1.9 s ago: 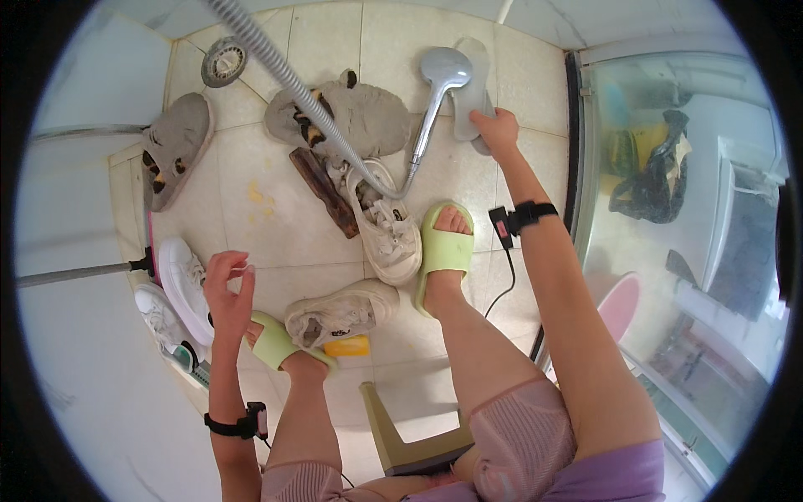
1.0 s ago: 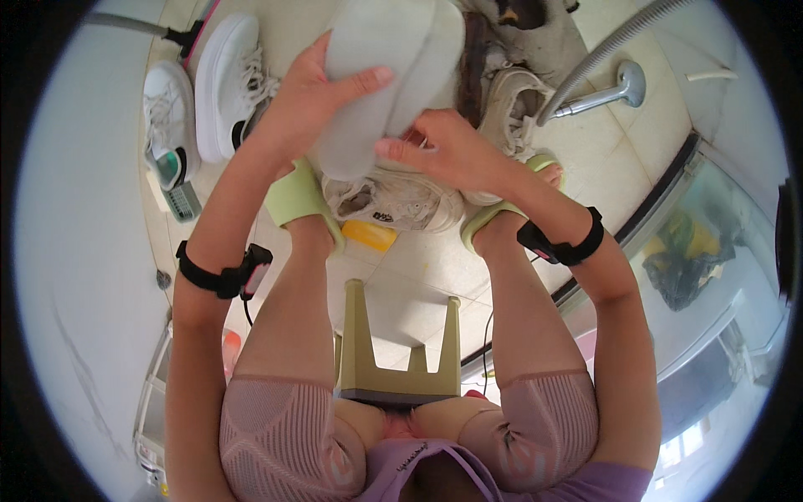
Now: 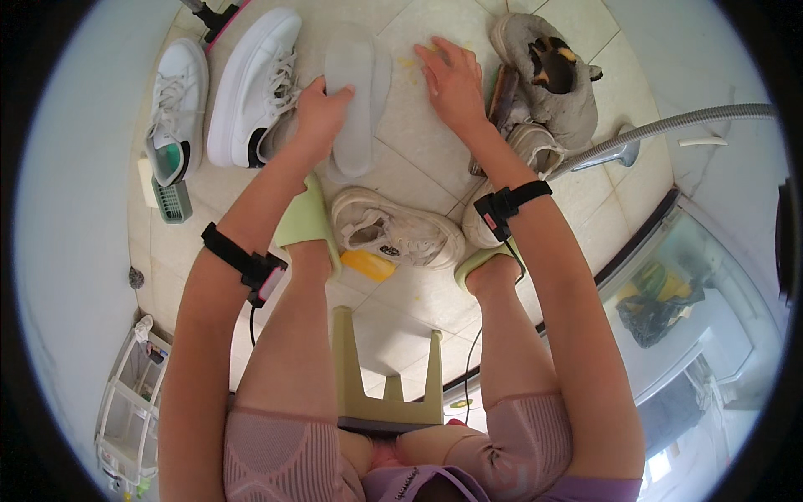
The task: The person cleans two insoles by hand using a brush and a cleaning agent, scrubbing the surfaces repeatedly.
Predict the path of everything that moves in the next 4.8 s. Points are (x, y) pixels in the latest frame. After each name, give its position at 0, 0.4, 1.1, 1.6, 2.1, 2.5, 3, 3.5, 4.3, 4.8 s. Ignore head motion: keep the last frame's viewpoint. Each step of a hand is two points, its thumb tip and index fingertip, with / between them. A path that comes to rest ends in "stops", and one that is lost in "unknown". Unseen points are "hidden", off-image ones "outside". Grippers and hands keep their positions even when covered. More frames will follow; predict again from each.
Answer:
gray insole: (350, 98) (373, 103) (368, 99) (368, 97) (374, 96) (370, 96) (367, 96) (367, 96) (366, 104) (374, 104)
gray insole: (378, 94) (398, 101) stops
small yellow soap bits: (408, 63) (408, 63) (419, 60) (415, 68) (403, 63) (424, 78) (420, 75) (416, 80) (407, 95) (407, 95)
left hand: (353, 86)/(348, 82) (363, 89)/(357, 95) (354, 87)/(352, 90) (359, 97)/(336, 85) (364, 93)/(354, 89) (359, 94)/(352, 86) (413, 85)/(420, 56) (429, 74)/(434, 68) (360, 91)/(355, 75) (361, 100)/(342, 90)
right hand: (424, 70)/(416, 50) (468, 92)/(476, 63) (432, 63)/(441, 56) (411, 74)/(414, 58) (400, 63)/(396, 61) (472, 32)/(480, 6) (445, 90)/(447, 61) (440, 76)/(447, 58) (460, 62)/(457, 45) (451, 61)/(454, 55)

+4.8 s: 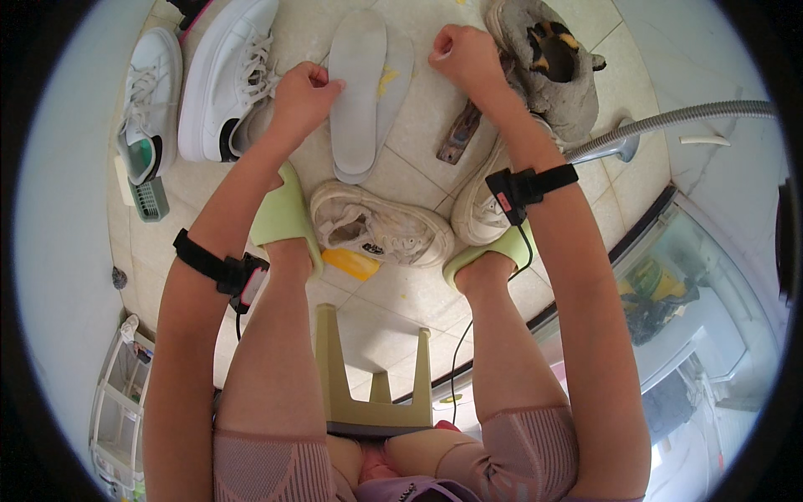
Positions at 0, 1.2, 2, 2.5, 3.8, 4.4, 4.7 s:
gray insole: (356, 92) (308, 78) stops
gray insole: (390, 103) (386, 89) (387, 71) (373, 59) (360, 59) (381, 60) (390, 64)
brown wooden scrub brush: (469, 115) (469, 115) (409, 56) (381, 97) (365, 81) (403, 68) (403, 70)
left hand: (341, 87)/(322, 77) (371, 124)/(380, 89) (368, 147)/(391, 103) (365, 144)/(382, 108) (357, 155)/(375, 129) (389, 150)/(390, 120) (379, 142)/(382, 121)
right hand: (441, 46)/(444, 40) (414, 90)/(414, 77) (406, 81)/(406, 37) (391, 114)/(383, 74) (385, 100)/(364, 66) (403, 104)/(390, 70) (400, 71)/(384, 37)

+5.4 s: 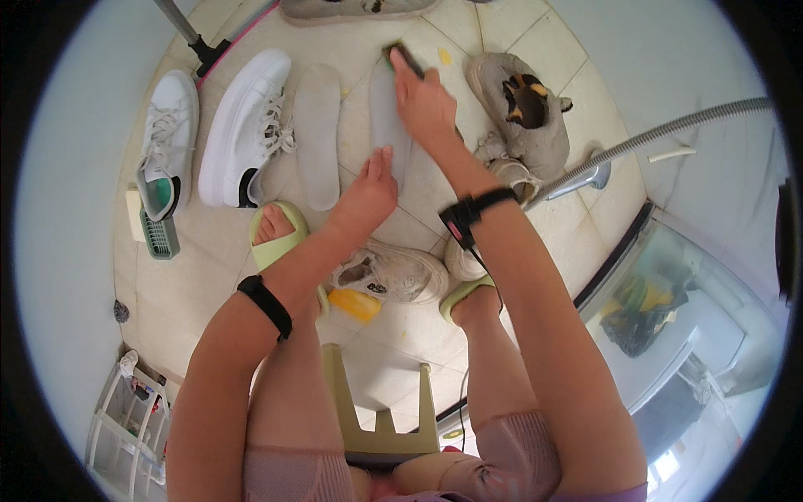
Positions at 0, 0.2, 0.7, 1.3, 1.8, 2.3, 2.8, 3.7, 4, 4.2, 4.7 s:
gray insole: (388, 123) (383, 131) (385, 115) (388, 130) (393, 130) (381, 128) (384, 124) (367, 120) (366, 123) (369, 120) (363, 123)
brown wooden scrub brush: (418, 75) (414, 118) (389, 138) (402, 79) (409, 80) (397, 139) (407, 194) (403, 152) (409, 185) (410, 130) (385, 107)
left hand: (379, 192)/(382, 171) (374, 193)/(375, 175) (370, 193)/(373, 174) (383, 190)/(384, 173) (377, 192)/(384, 168) (357, 209)/(366, 189) (359, 209)/(376, 183) stops
right hand: (400, 102)/(392, 73) (401, 106)/(398, 76) (378, 157)/(362, 129) (397, 105)/(373, 71) (399, 99)/(394, 64) (393, 167)/(383, 135) (403, 209)/(393, 178) (398, 174)/(390, 146) (398, 206)/(386, 176) (402, 147)/(394, 117) (377, 126)/(366, 98)

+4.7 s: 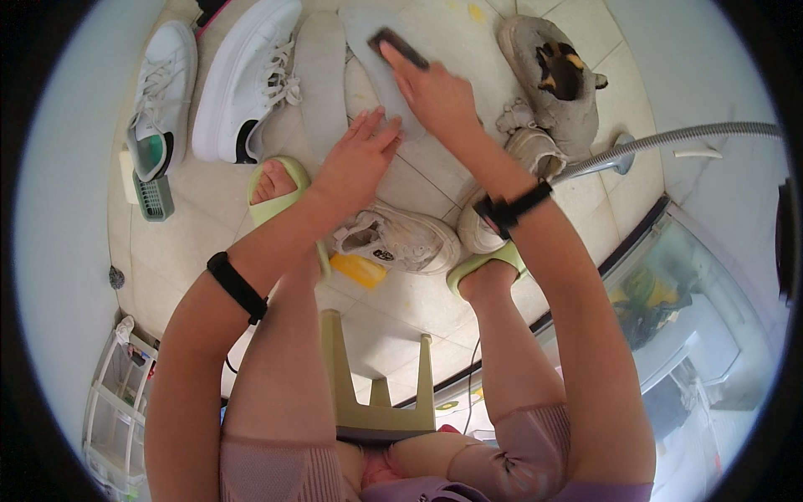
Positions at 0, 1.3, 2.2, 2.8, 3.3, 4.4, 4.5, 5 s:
gray insole: (384, 73) (398, 81) (408, 60) (416, 56) (411, 59) (425, 58) (423, 59) (417, 62)
brown wooden scrub brush: (410, 58) (410, 73) (450, 47) (452, 30) (427, 58) (462, 30) (455, 32) (452, 56)
left hand: (371, 166)/(400, 135) (370, 155)/(387, 135) (394, 116)/(419, 74) (398, 98)/(425, 73) (391, 95)/(415, 71) (405, 98)/(430, 70) stops
right hand: (400, 77)/(390, 47) (395, 90)/(390, 57) (434, 61)/(434, 32) (435, 40)/(437, 12) (413, 63)/(410, 34) (436, 45)/(439, 16) (427, 49)/(428, 19) (436, 60)/(439, 30)

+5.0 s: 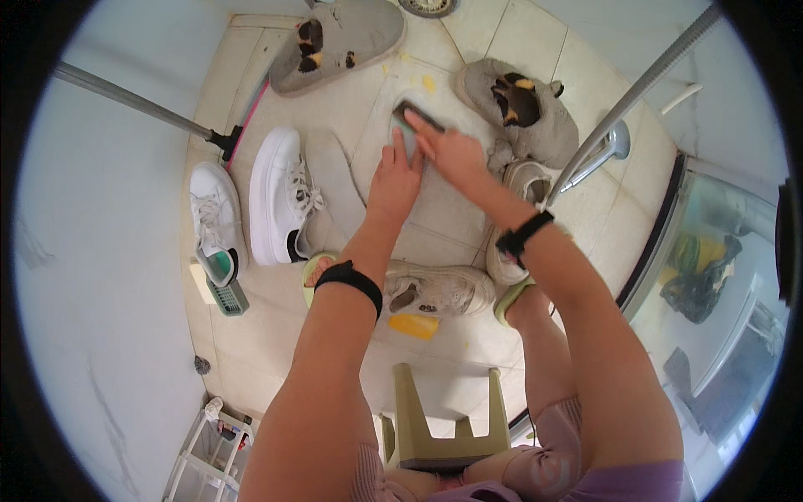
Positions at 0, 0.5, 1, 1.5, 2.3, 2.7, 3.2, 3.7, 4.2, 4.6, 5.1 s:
gray insole: (405, 138) (405, 131) (415, 134) (410, 138) (416, 138) (417, 143) (408, 141) (417, 132) (425, 143) (420, 135) (425, 176)
brown wooden scrub brush: (428, 124) (433, 104) (445, 118) (436, 94) (428, 91) (434, 98) (409, 144) (428, 92) (427, 124) (429, 138) (423, 126)
left hand: (408, 173)/(417, 143) (407, 167)/(416, 140) (415, 166)/(424, 138) (417, 185)/(423, 150) (415, 190)/(419, 162) (416, 187)/(423, 159) (413, 189)/(417, 163) (421, 187)/(427, 159) (415, 186)/(420, 159) (416, 189)/(422, 161) (429, 208)/(422, 170)
right hand: (417, 133)/(408, 106) (421, 131)/(415, 103) (429, 132)/(423, 105) (422, 106)/(418, 77) (420, 123)/(408, 97) (423, 124)/(415, 98) (406, 142)/(394, 117) (423, 116)/(413, 92) (416, 123)/(408, 96) (423, 141)/(415, 113) (416, 150)/(401, 123)

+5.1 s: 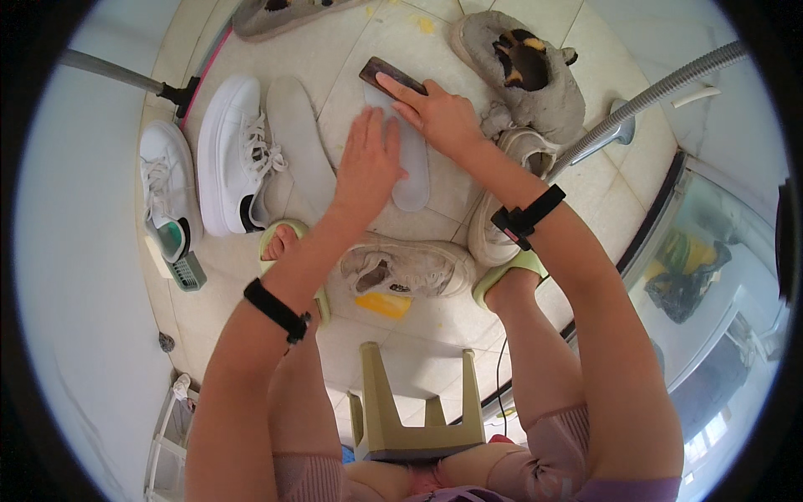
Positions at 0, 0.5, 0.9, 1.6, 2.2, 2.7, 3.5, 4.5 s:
gray insole: (401, 141) (405, 150) (402, 147) (406, 140) (394, 135) (397, 140) (381, 128) (377, 114)
brown wooden scrub brush: (404, 84) (404, 95) (399, 108) (405, 79) (422, 121) (415, 101) (436, 111) (387, 159)
left hand: (404, 177)/(400, 133) (398, 176)/(387, 120) (396, 175)/(381, 118) (406, 174)/(394, 118) (396, 177)/(383, 120) (406, 174)/(390, 120) (334, 109)/(332, 107) (360, 212)/(374, 179)
right hand: (394, 110)/(379, 79) (386, 108)/(376, 80) (380, 113)/(373, 85) (396, 105)/(389, 73) (405, 142)/(399, 111) (413, 132)/(406, 99) (439, 155)/(450, 104) (389, 151)/(371, 125)

